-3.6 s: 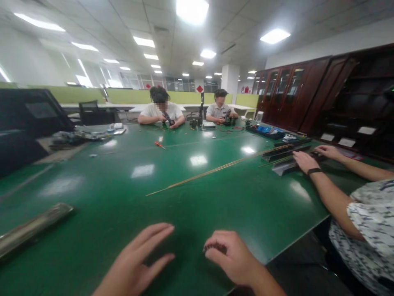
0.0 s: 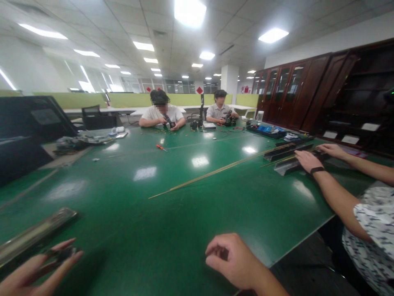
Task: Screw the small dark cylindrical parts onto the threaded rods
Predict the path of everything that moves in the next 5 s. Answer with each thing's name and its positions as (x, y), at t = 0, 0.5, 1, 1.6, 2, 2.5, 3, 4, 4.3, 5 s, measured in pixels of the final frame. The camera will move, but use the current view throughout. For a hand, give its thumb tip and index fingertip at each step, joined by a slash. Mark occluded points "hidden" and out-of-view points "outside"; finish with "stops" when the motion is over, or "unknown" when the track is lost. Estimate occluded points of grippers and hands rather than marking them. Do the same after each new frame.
right hand: (208, 261)/(206, 262) (222, 275)/(206, 254) (212, 277)/(208, 266) (208, 275)/(205, 270) (208, 274)/(205, 271) (209, 274)/(206, 270) (208, 272)/(206, 271) (208, 272)/(206, 270) stops

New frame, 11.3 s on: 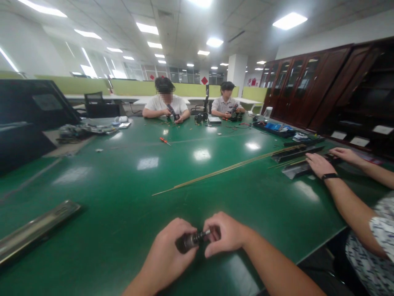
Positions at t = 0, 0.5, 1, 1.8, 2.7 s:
left hand: (194, 243)/(198, 238) (194, 249)/(203, 239) (195, 256)/(202, 234) (195, 253)/(201, 238) (195, 248)/(200, 237)
right hand: (204, 259)/(206, 239) (204, 249)/(204, 240) (203, 249)/(204, 249) (206, 250)/(208, 247) (209, 245)/(211, 243)

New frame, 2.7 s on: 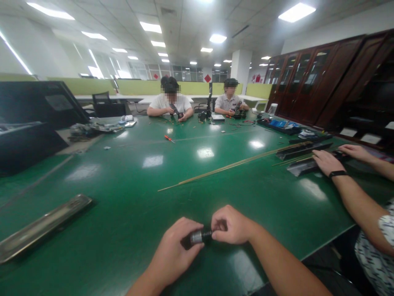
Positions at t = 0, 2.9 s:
left hand: (200, 242)/(205, 231) (174, 250)/(177, 224)
right hand: (213, 239)/(215, 237) (209, 247)/(200, 236)

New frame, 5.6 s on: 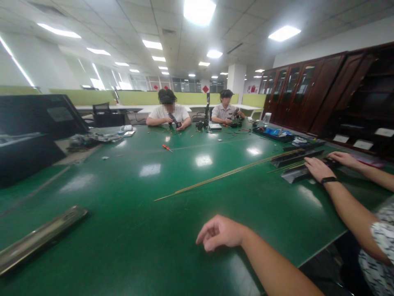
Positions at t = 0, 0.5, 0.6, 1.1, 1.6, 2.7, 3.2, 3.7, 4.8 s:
dark cylindrical part with silver band and threaded rod: hidden hidden hidden (192, 233) (192, 251) (196, 251) (196, 247) (196, 247) (193, 241)
right hand: (205, 254)/(196, 244) (204, 255)/(196, 245) (205, 256)/(196, 245) (213, 210)/(207, 220) (205, 237)/(209, 235) (204, 257)/(203, 253) (204, 253)/(203, 250) (204, 252)/(204, 249) (203, 243)/(203, 241)

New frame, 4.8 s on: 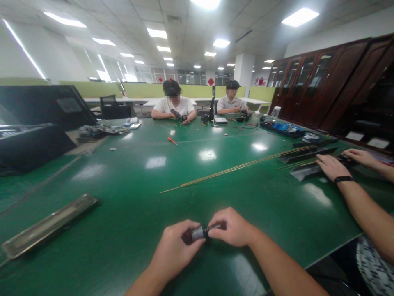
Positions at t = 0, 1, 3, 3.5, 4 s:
right hand: (209, 236)/(208, 234) (212, 230)/(211, 228) (204, 231)/(203, 227) (202, 233)/(203, 227) (201, 259)/(191, 246)

